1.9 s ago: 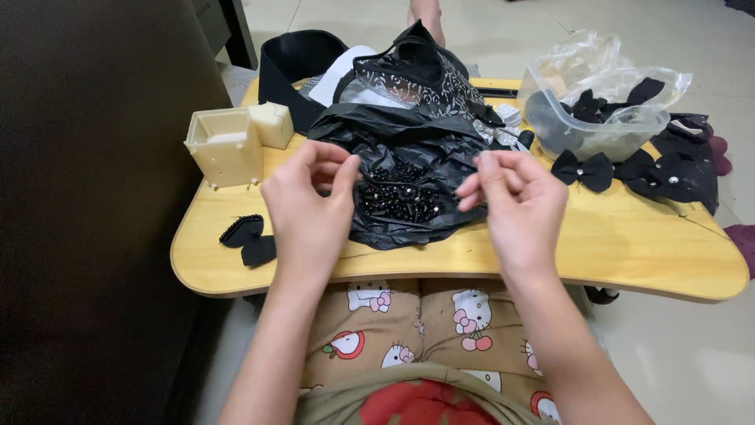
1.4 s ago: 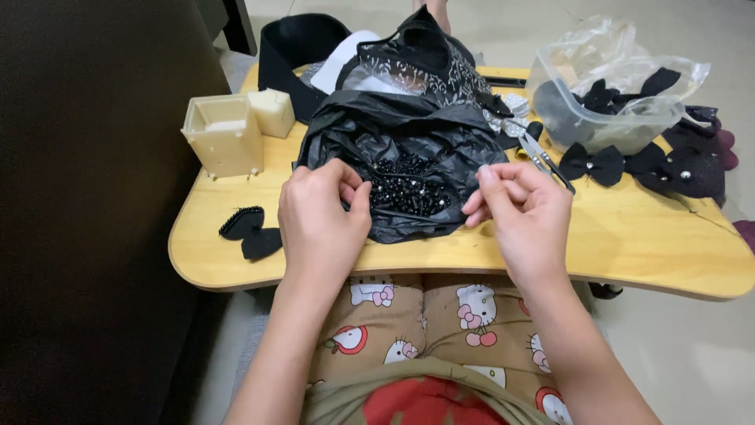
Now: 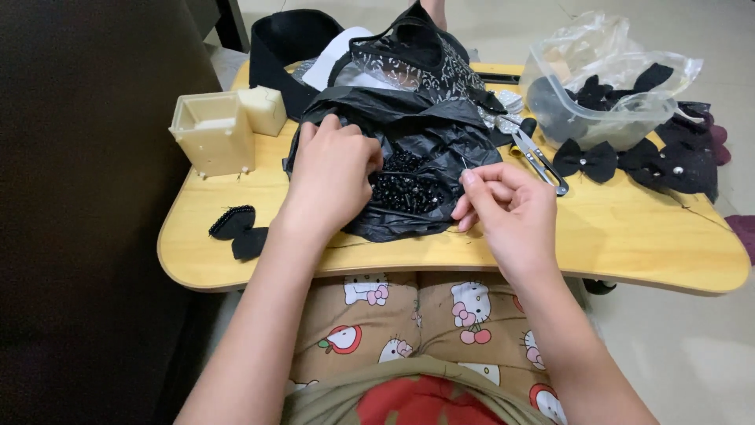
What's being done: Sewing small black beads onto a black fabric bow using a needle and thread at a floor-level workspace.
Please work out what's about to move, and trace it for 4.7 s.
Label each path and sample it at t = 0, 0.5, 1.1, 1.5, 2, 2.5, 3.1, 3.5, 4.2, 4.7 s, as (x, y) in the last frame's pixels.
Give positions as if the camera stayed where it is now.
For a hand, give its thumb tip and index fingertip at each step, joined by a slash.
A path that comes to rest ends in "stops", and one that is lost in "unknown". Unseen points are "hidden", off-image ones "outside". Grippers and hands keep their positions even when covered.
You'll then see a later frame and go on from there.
threaded sewing needle: (465, 164) (465, 164) (466, 163) (468, 162) (465, 173) (466, 169) (473, 165) (501, 156) (473, 165) (468, 168)
left hand: (364, 167)/(374, 171) (371, 172)/(375, 174) (374, 149)/(376, 151) (384, 162)/(384, 145) (452, 163)/(444, 146) (457, 161)/(452, 146) (450, 162)/(449, 146) (442, 194)/(433, 181) (451, 156)/(424, 145) (456, 155)/(434, 147)
right hand: (469, 176)/(461, 180) (472, 177)/(462, 180) (471, 175)/(462, 180) (473, 173)/(463, 178) (473, 182)/(461, 182) (473, 181)/(460, 178) (482, 173)/(476, 163) (504, 161)/(490, 158) (483, 173)/(471, 171) (476, 179)/(464, 177)

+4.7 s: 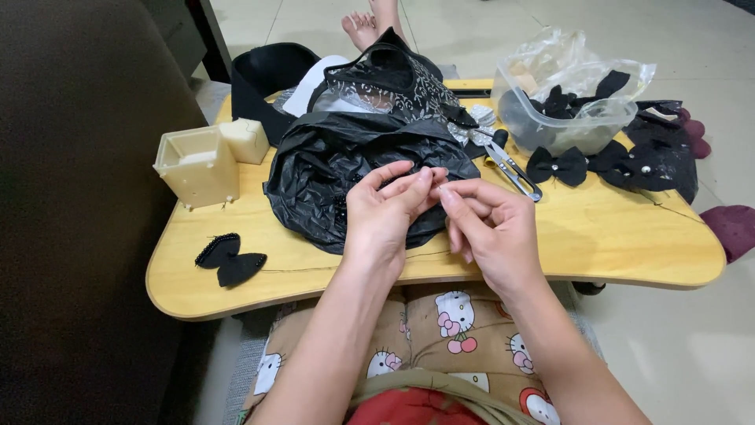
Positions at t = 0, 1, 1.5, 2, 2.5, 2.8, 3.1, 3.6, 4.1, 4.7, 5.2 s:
black fabric bow with beaded edge: (230, 260) (230, 260) (230, 260) (230, 260) (334, 245) (364, 245) (397, 244) (381, 255) (413, 239) (412, 227) (410, 221)
threaded sewing needle: (438, 184) (440, 184) hidden hidden hidden hidden hidden hidden hidden (406, 183) (408, 187)
left hand: (427, 173)/(408, 166) (431, 179)/(398, 164) (442, 189)/(414, 168) (450, 212)/(437, 174) (324, 214)/(318, 183) (348, 203)/(343, 182) (406, 216)/(409, 192) (402, 221)/(407, 193) (395, 236)/(403, 219) (385, 213)/(391, 199) (382, 207)/(390, 193)
right hand: (446, 194)/(435, 193) (447, 192)/(436, 194) (452, 188)/(438, 194) (465, 187)/(452, 193) (567, 125)/(550, 129) (545, 136)/(535, 136) (407, 174)/(396, 167) (406, 192)/(418, 228) (403, 198)/(408, 214) (412, 191)/(407, 190) (419, 195)/(413, 187)

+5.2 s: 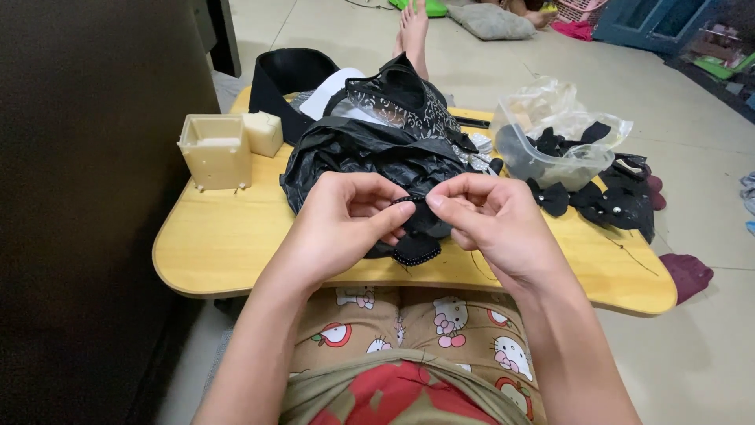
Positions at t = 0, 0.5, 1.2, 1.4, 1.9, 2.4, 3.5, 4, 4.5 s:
black fabric bow with beaded edge: (416, 231) (416, 228) (416, 231) (393, 227) (298, 209) (287, 207) (368, 223) stops
threaded sewing needle: (425, 198) (426, 196) (438, 188) (444, 186) hidden hidden (392, 204) (391, 208) (393, 211)
left hand: (400, 213)/(406, 202) (412, 206)/(417, 198) (412, 207)/(415, 199) (390, 199)/(393, 195) (281, 183)/(280, 174) (269, 186)/(265, 174) (371, 199)/(371, 192) (374, 201)/(374, 196) (374, 206)/(377, 200)
right hand: (434, 207)/(430, 199) (432, 203)/(431, 197) (442, 196)/(441, 185) (446, 190)/(436, 196) (501, 168)/(488, 182) (539, 164)/(529, 166) (393, 217)/(418, 260) (395, 220)/(429, 258) (399, 223)/(433, 256)

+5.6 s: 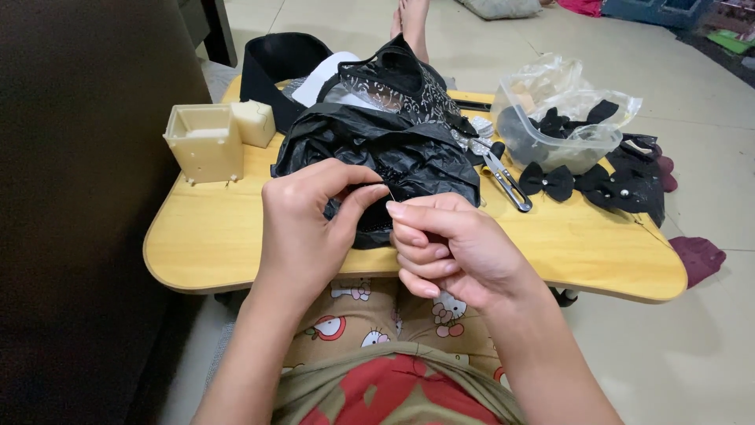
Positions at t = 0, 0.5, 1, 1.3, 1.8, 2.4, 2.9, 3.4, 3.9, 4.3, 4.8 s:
black fabric bow with beaded edge: (370, 214) (365, 217) (355, 212) (322, 211) (331, 207) (355, 220) (376, 208) (385, 210) (389, 215) stops
threaded sewing needle: (390, 194) (390, 192) (522, 141) (560, 150) (552, 154) (396, 207) (399, 197) (436, 175) (418, 193) stops
left hand: (372, 191)/(375, 183) (384, 200)/(382, 190) (371, 205)/(371, 195) (334, 199)/(336, 189) (337, 203)/(341, 176) (363, 195)/(367, 173) (380, 181)/(385, 188) (387, 194)/(397, 194) (396, 202)/(400, 203) (399, 207)/(402, 210) (400, 208)/(405, 211)
right hand: (399, 205)/(432, 239) (417, 177)/(402, 193) (537, 140)/(529, 145) (562, 154)/(551, 159) (551, 159)/(541, 165) (404, 221)/(397, 217) (409, 209)/(407, 207) (443, 179)/(437, 186) (426, 194)/(427, 195) stops

